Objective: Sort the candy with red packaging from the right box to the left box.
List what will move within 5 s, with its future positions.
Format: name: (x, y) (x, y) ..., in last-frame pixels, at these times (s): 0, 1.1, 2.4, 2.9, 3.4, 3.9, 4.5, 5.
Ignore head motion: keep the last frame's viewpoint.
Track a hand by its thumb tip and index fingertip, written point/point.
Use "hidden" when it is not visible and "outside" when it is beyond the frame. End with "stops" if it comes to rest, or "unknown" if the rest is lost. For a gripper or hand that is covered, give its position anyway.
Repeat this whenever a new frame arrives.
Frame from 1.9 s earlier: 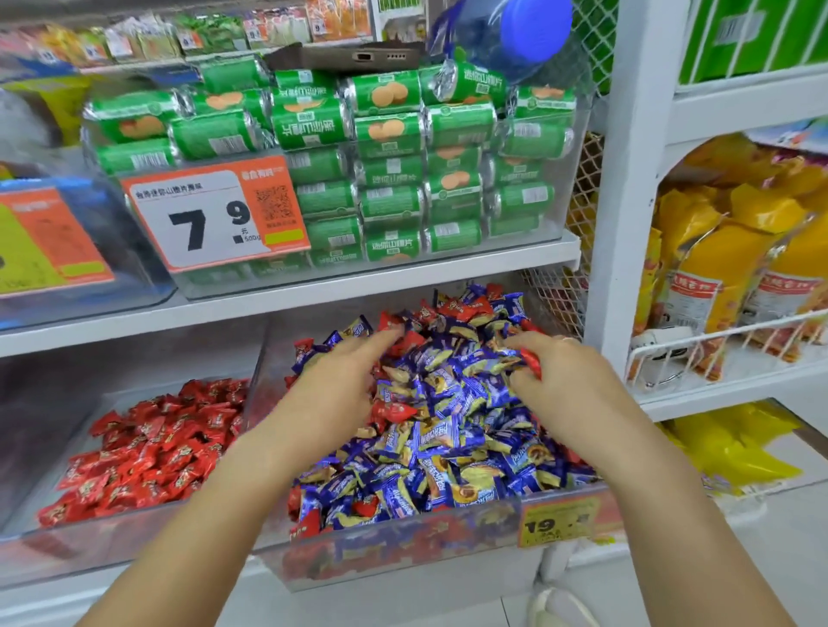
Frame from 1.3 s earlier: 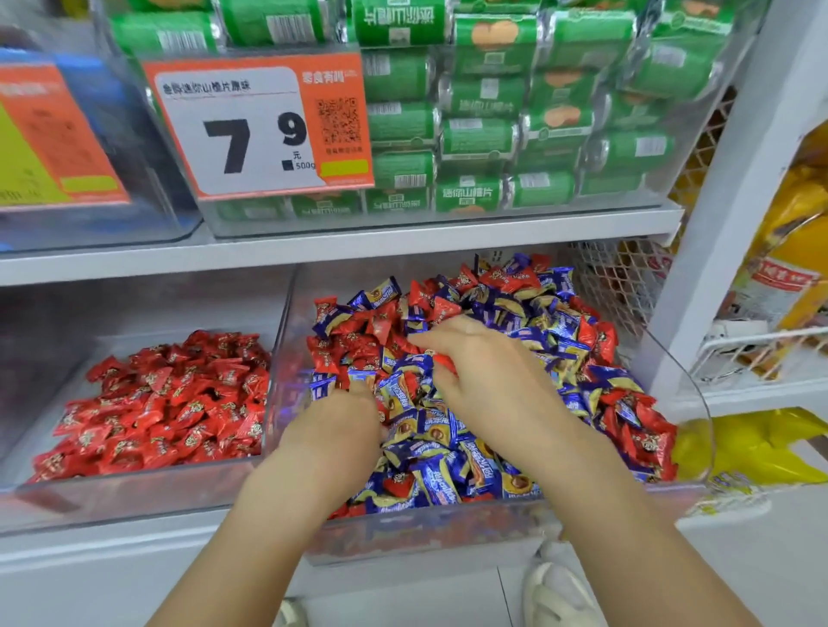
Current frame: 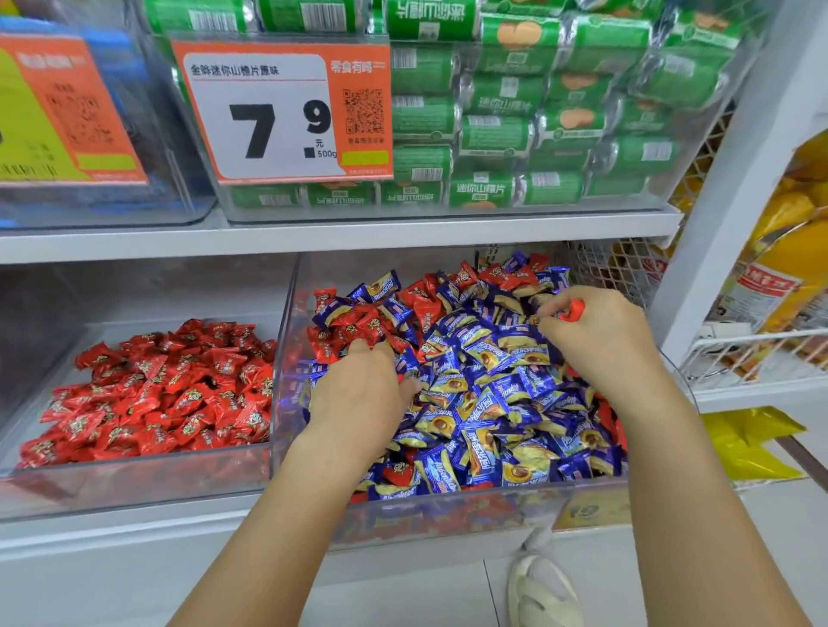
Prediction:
handful of red-wrapped candies: (572, 309) (391, 385) (516, 352) (479, 411) (492, 364) (482, 399) (547, 409) (515, 404)
handful of red-wrapped candies: hidden (298, 343) (364, 350) (425, 418) (336, 334) (341, 354) (428, 404) (432, 404)
left hand: (415, 371)/(382, 362) (337, 336)/(309, 355) (388, 345)/(370, 355) (446, 432)/(440, 391) (361, 334)/(359, 301) (386, 409)/(358, 403) (415, 389)/(442, 362) (419, 388)/(437, 375)
right hand: (547, 313)/(534, 315) (375, 398)/(346, 315) (484, 376)/(448, 326) (444, 416)/(441, 386) (470, 363)/(481, 357) (452, 411)/(460, 383) (530, 433)/(520, 387) (513, 425)/(489, 370)

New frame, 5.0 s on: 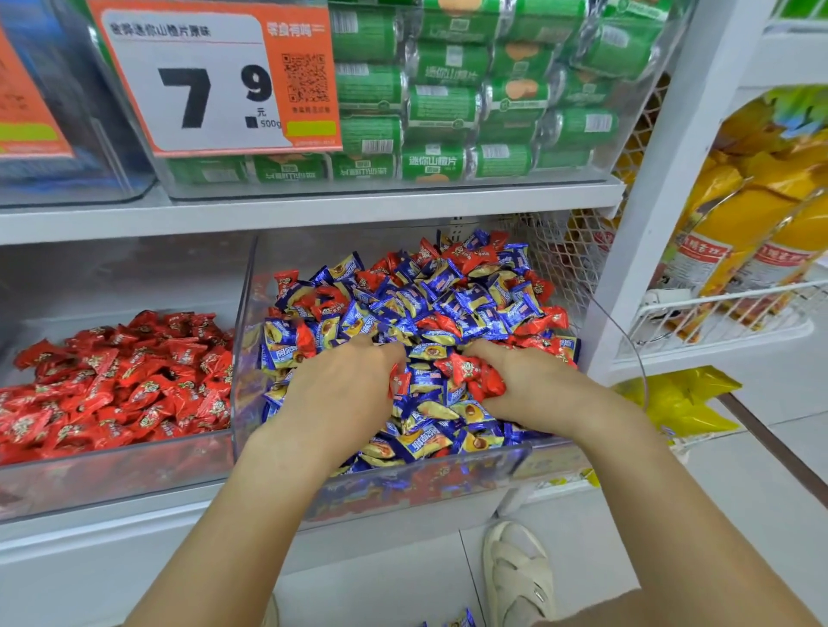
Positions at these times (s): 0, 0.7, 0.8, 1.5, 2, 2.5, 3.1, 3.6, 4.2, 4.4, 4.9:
handful of red-wrapped candies: (479, 376) (409, 301) (329, 296) hidden hidden hidden hidden hidden hidden hidden hidden
handful of red-wrapped candies: (399, 380) (312, 339) (206, 343) hidden hidden hidden hidden hidden hidden hidden hidden
handful of red-wrapped candies: hidden hidden hidden hidden hidden hidden hidden (372, 377) (312, 320) (249, 312) (315, 334)
handful of red-wrapped candies: hidden hidden hidden hidden hidden hidden hidden (469, 363) (464, 334) (452, 347) (434, 365)
left hand: (385, 365)/(403, 352) (317, 333)/(324, 307) (223, 341)/(224, 316) (76, 314)/(39, 274) (298, 315)/(334, 295) (418, 358)/(437, 339) (327, 305)/(358, 296) (395, 371)/(380, 333) (340, 318)/(309, 346) (271, 287)/(280, 301) (306, 406)/(333, 358)
right hand: (477, 396)/(453, 345) (370, 327)/(369, 291) (289, 323)/(292, 283) (151, 337)/(159, 283) (454, 300)/(452, 291) (504, 340)/(550, 351) (368, 335)/(366, 299) (409, 395)/(432, 375) (411, 344)/(458, 353) (416, 334)/(402, 328) (402, 381)/(424, 358)

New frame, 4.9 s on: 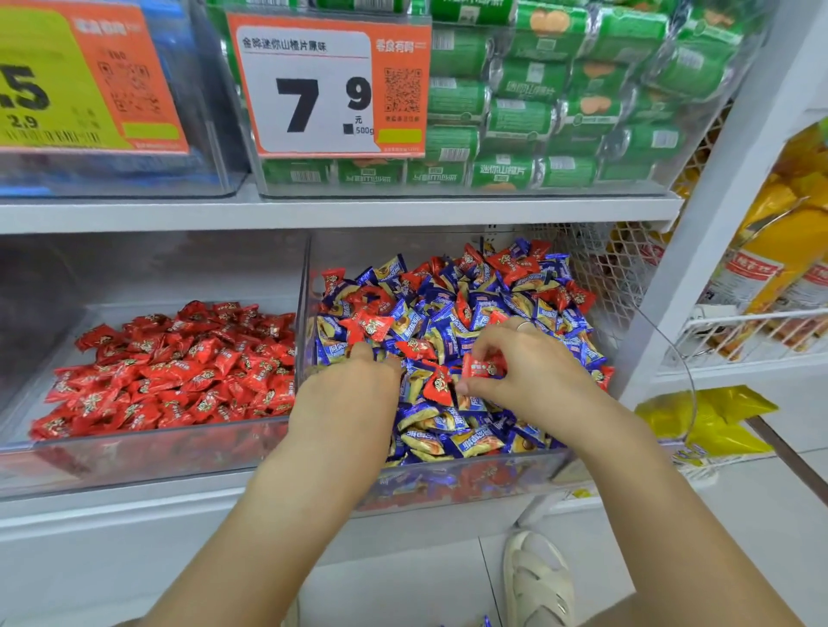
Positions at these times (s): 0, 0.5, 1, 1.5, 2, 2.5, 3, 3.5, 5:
handful of red-wrapped candies: (379, 330) (426, 351) (437, 376) (421, 347) (412, 347) (454, 379) (453, 376) (457, 382) hidden
handful of red-wrapped candies: (481, 367) (565, 346) (510, 351) (493, 374) (538, 343) (574, 324) (541, 368) (513, 358) hidden
left hand: (360, 399)/(385, 355) (425, 319)/(428, 333) (476, 387)/(423, 334) (422, 342)/(416, 323) (415, 358)/(411, 326) (488, 389)/(467, 342) (474, 385)/(446, 369) (463, 380)/(461, 349) (203, 298)/(212, 290)
right hand: (451, 381)/(471, 360) (543, 341)/(530, 346) (463, 350)/(506, 363) (462, 384)/(499, 369) (528, 348)/(514, 335) (541, 311)/(543, 317) (524, 391)/(519, 343) (521, 380)/(521, 371) (369, 307)/(364, 296)

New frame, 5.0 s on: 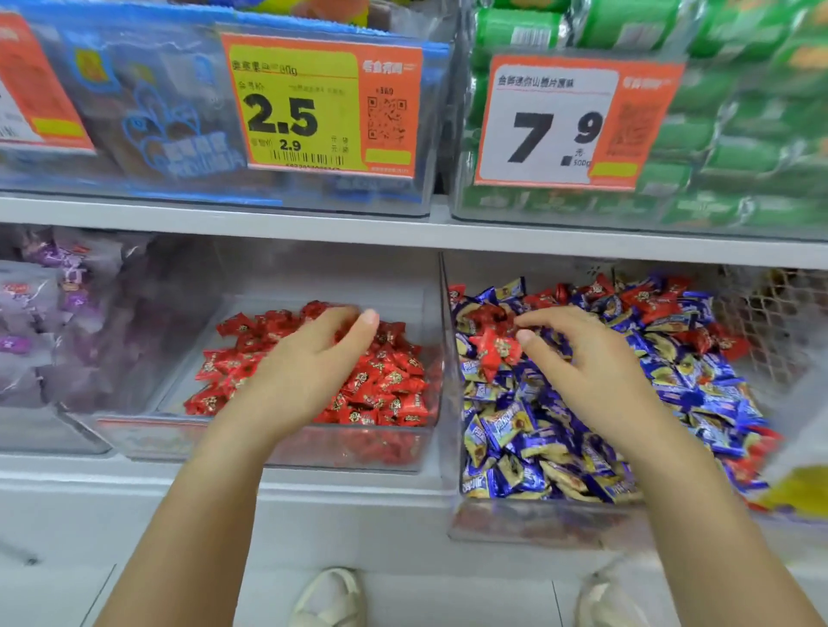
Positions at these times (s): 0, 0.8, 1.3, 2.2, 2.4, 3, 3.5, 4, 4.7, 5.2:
handful of red-wrapped candies: hidden hidden hidden (639, 406) (646, 395) (714, 391) (597, 370) (617, 381) (636, 390) (601, 392)
handful of red-wrapped candies: hidden hidden hidden hidden (545, 401) hidden hidden hidden (529, 321) (476, 336)
left hand: (374, 307)/(365, 297) (517, 363)/(465, 295) (536, 363)/(516, 316) (546, 398)/(568, 370) (542, 381)/(571, 349) (527, 398)/(556, 363) (558, 365)/(564, 351) (588, 352)/(582, 328) (538, 307)/(532, 304) (497, 336)/(492, 322)
right hand: (519, 331)/(508, 318) (663, 375)/(683, 381) (596, 351)/(581, 310) (604, 411)/(590, 356) (625, 405)/(620, 342) (674, 382)/(699, 393) (592, 388)/(577, 330) (604, 377)/(590, 364) (610, 384)/(609, 379) (581, 394)/(583, 372)

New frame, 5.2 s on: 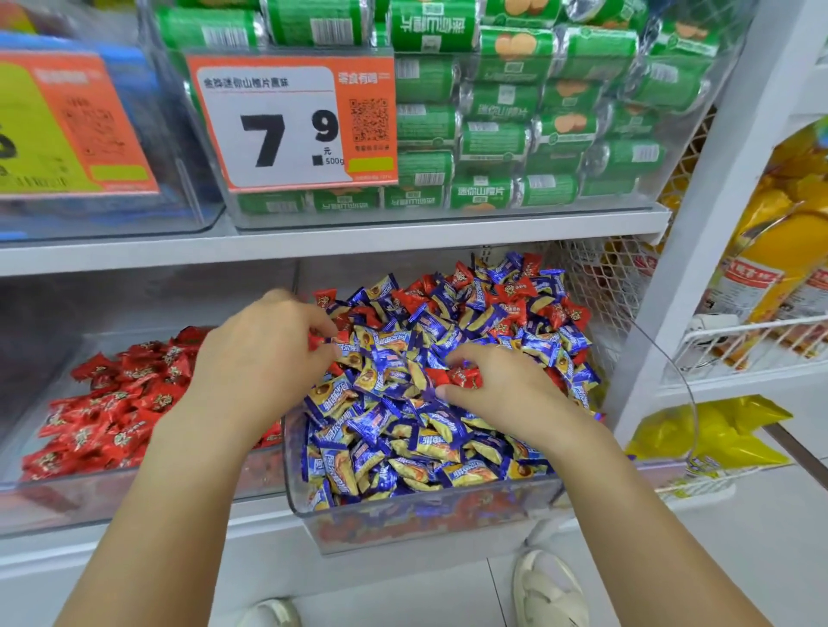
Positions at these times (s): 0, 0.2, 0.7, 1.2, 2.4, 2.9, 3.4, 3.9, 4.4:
handful of red-wrapped candies: (457, 378) (451, 379) (450, 385) (455, 370) (280, 322) (198, 333) hidden hidden hidden
handful of red-wrapped candies: (320, 343) (323, 352) (333, 353) (338, 367) (124, 344) (132, 353) hidden hidden hidden
blue-wrapped candy: hidden hidden hidden hidden (250, 369) (224, 430) (272, 431) (269, 316) hidden
left hand: (338, 340)/(337, 326) (325, 367)/(329, 323) (354, 371)/(333, 329) (349, 383)/(321, 370) (148, 337)/(125, 377) (151, 351)/(139, 370) (279, 410)/(293, 399) (302, 325)/(304, 304) (378, 358)/(350, 324)
right hand: (434, 383)/(442, 360) (435, 383)/(429, 346) (426, 387)/(428, 354) (425, 372)/(427, 351) (254, 315)/(241, 279) (153, 346)/(170, 278) (317, 355)/(309, 339) (490, 331)/(476, 330) (557, 303)/(574, 283)

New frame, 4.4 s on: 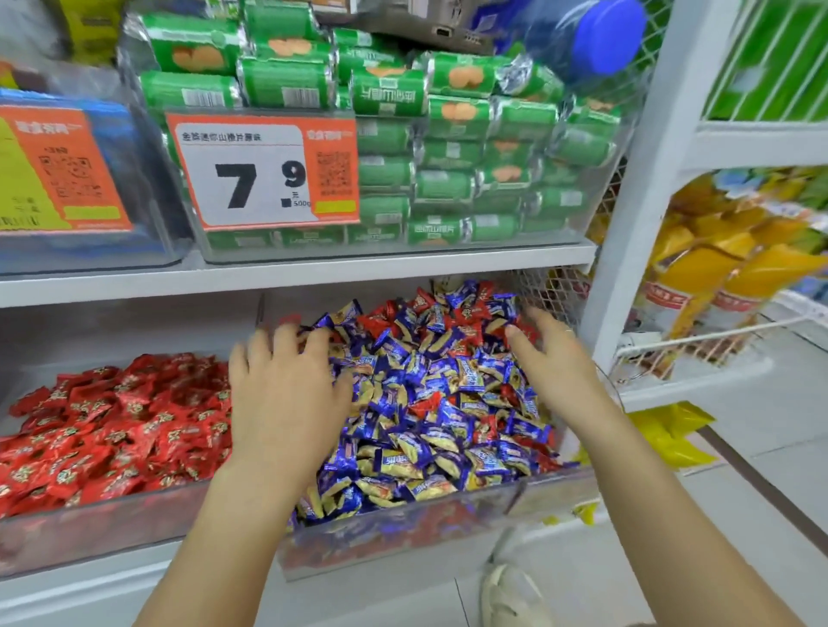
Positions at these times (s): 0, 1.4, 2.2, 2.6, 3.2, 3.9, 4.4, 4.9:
blue-wrapped candy: hidden hidden hidden hidden (369, 369) (409, 383) hidden hidden
left hand: (343, 381)/(315, 349) (446, 403)/(425, 355) (353, 401)/(350, 382) (312, 382)/(308, 339) (306, 383)/(301, 347) (342, 355)/(350, 330) (383, 396)/(382, 372) (386, 446)/(398, 386)
right hand: (507, 325)/(522, 306) (454, 443)/(446, 378) (492, 394)/(482, 345) (342, 456)/(315, 416) (353, 387)/(352, 376) (420, 376)/(424, 345) (435, 368)/(436, 342) (452, 342)/(462, 325)

